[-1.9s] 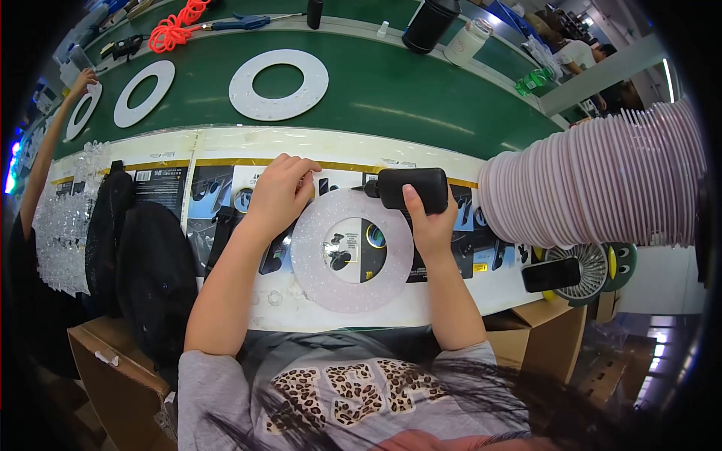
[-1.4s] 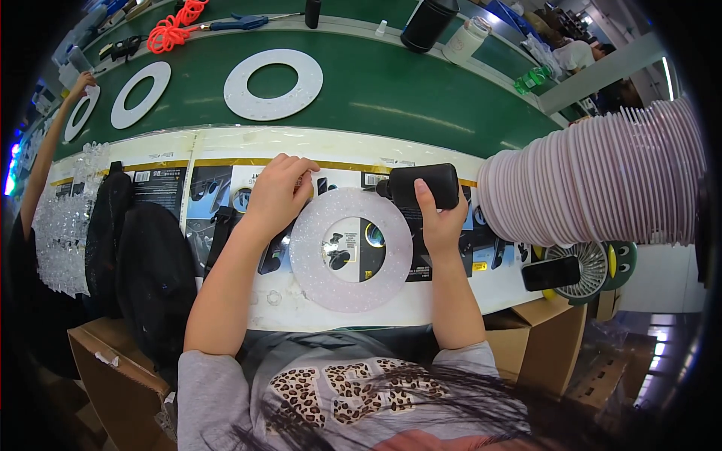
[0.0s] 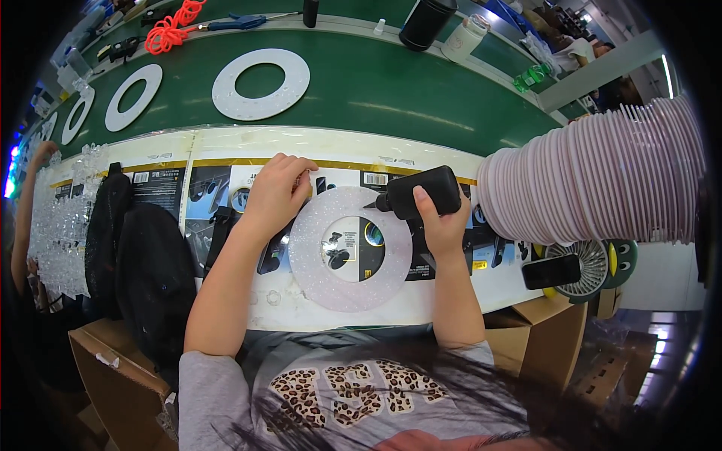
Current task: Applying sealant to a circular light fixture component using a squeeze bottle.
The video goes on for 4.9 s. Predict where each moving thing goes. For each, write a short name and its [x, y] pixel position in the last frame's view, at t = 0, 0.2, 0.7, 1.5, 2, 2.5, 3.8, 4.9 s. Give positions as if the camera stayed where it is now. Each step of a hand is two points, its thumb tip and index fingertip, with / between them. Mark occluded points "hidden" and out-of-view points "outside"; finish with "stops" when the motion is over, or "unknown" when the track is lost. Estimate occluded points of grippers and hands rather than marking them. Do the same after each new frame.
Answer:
black squeeze bottle: [420, 194] [419, 195] [416, 193] [411, 198] [403, 197] [402, 197] [371, 212] hidden
left hand: [306, 174]/[310, 170] [307, 175]/[311, 171] [307, 173]/[312, 171] [307, 174]/[312, 170] [307, 174]/[312, 170] [307, 175]/[312, 170] [289, 160]/[293, 155] [294, 159]/[296, 155]
right hand: [416, 191]/[420, 185] [412, 192]/[417, 187] [412, 191]/[414, 186] [405, 197]/[415, 177] [399, 197]/[407, 177] [397, 197]/[405, 177] [366, 221]/[373, 189] unknown

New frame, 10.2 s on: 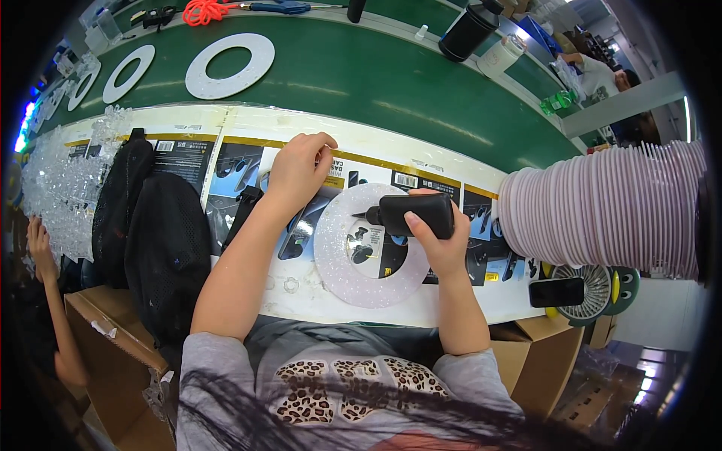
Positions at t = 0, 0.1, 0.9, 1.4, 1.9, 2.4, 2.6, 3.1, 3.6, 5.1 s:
black squeeze bottle: [413, 214] [412, 214] [420, 207] [457, 173] [477, 173] [468, 164] [462, 160] [457, 155] [459, 156] [479, 176]
white fixture ring: [372, 246] [372, 246] [372, 246] [372, 246] [353, 173] [345, 77] stops
left hand: [329, 150]/[331, 146] [329, 150]/[331, 146] [323, 149]/[327, 145] [356, 304]/[379, 268] [351, 238]/[377, 213] [458, 40]/[470, 10] unknown
right hand: [407, 218]/[414, 196] [408, 219]/[412, 197] [417, 209]/[420, 189] [479, 171]/[458, 167] [495, 179]/[474, 166] [485, 171]/[466, 163] [481, 170]/[462, 162] [476, 163]/[455, 157] [475, 162]/[458, 159] [500, 174]/[487, 172]

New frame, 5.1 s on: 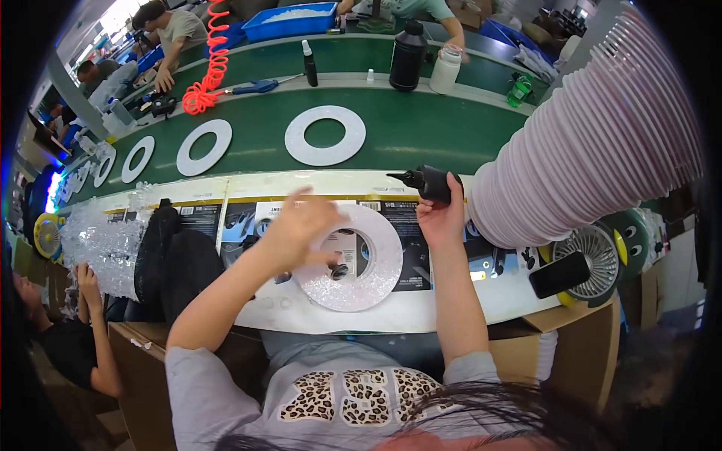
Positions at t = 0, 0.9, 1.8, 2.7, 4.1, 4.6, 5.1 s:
black squeeze bottle: [430, 184] [409, 216] [404, 216] [408, 219] [429, 209] [423, 210] [430, 208]
left hand: [339, 256]/[346, 217] [301, 187]/[295, 177] [280, 176]/[289, 179] stops
right hand: [449, 175]/[437, 177] [406, 210]/[413, 197] [398, 211]/[404, 200] [403, 213]/[408, 203] [427, 198]/[428, 192] stops

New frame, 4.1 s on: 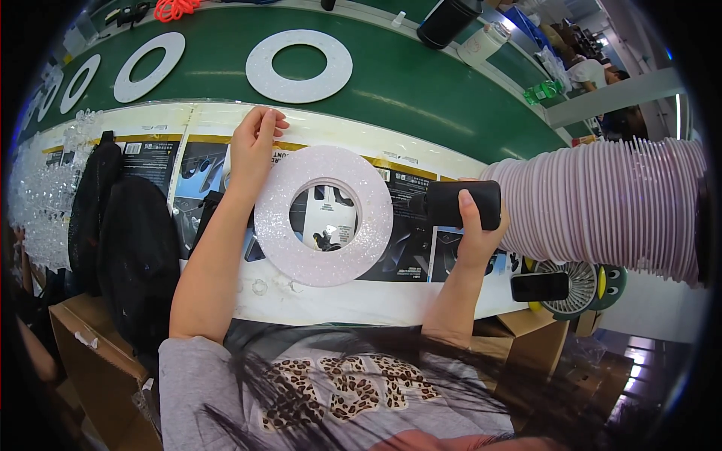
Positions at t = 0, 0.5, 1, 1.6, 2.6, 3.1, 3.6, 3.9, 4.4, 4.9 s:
black squeeze bottle: [460, 204] [452, 202] [459, 203] [452, 206] [442, 221] [423, 224] [427, 224] [421, 230] [408, 233] [408, 232]
right hand: [464, 193]/[463, 183] [457, 190]/[456, 183] [462, 191]/[461, 184] [456, 195]/[455, 188] [446, 211]/[444, 197] [423, 220]/[418, 203] [427, 220]/[424, 202] [424, 229]/[420, 207] [404, 235]/[402, 213] [402, 233]/[401, 212]

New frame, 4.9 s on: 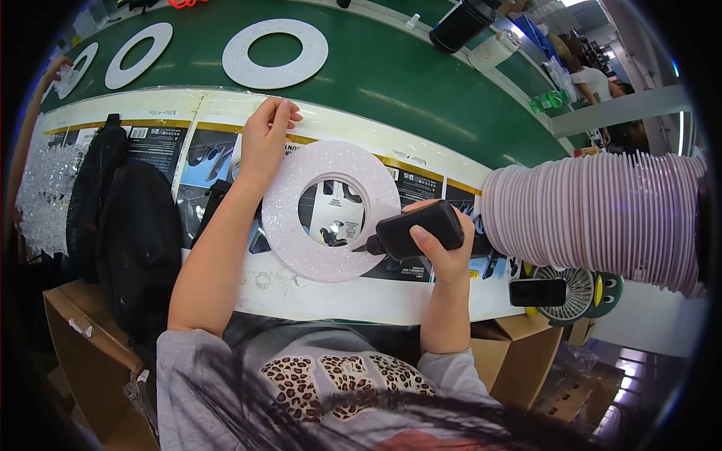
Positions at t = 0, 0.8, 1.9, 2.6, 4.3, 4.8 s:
black squeeze bottle: [417, 231] [469, 221] [451, 265] [440, 266] [421, 281] [419, 280]
right hand: [412, 231]/[411, 211] [491, 224]/[491, 196] [479, 266]/[500, 237] [504, 248]/[466, 252] [480, 263]/[449, 269] [477, 261]/[447, 268]

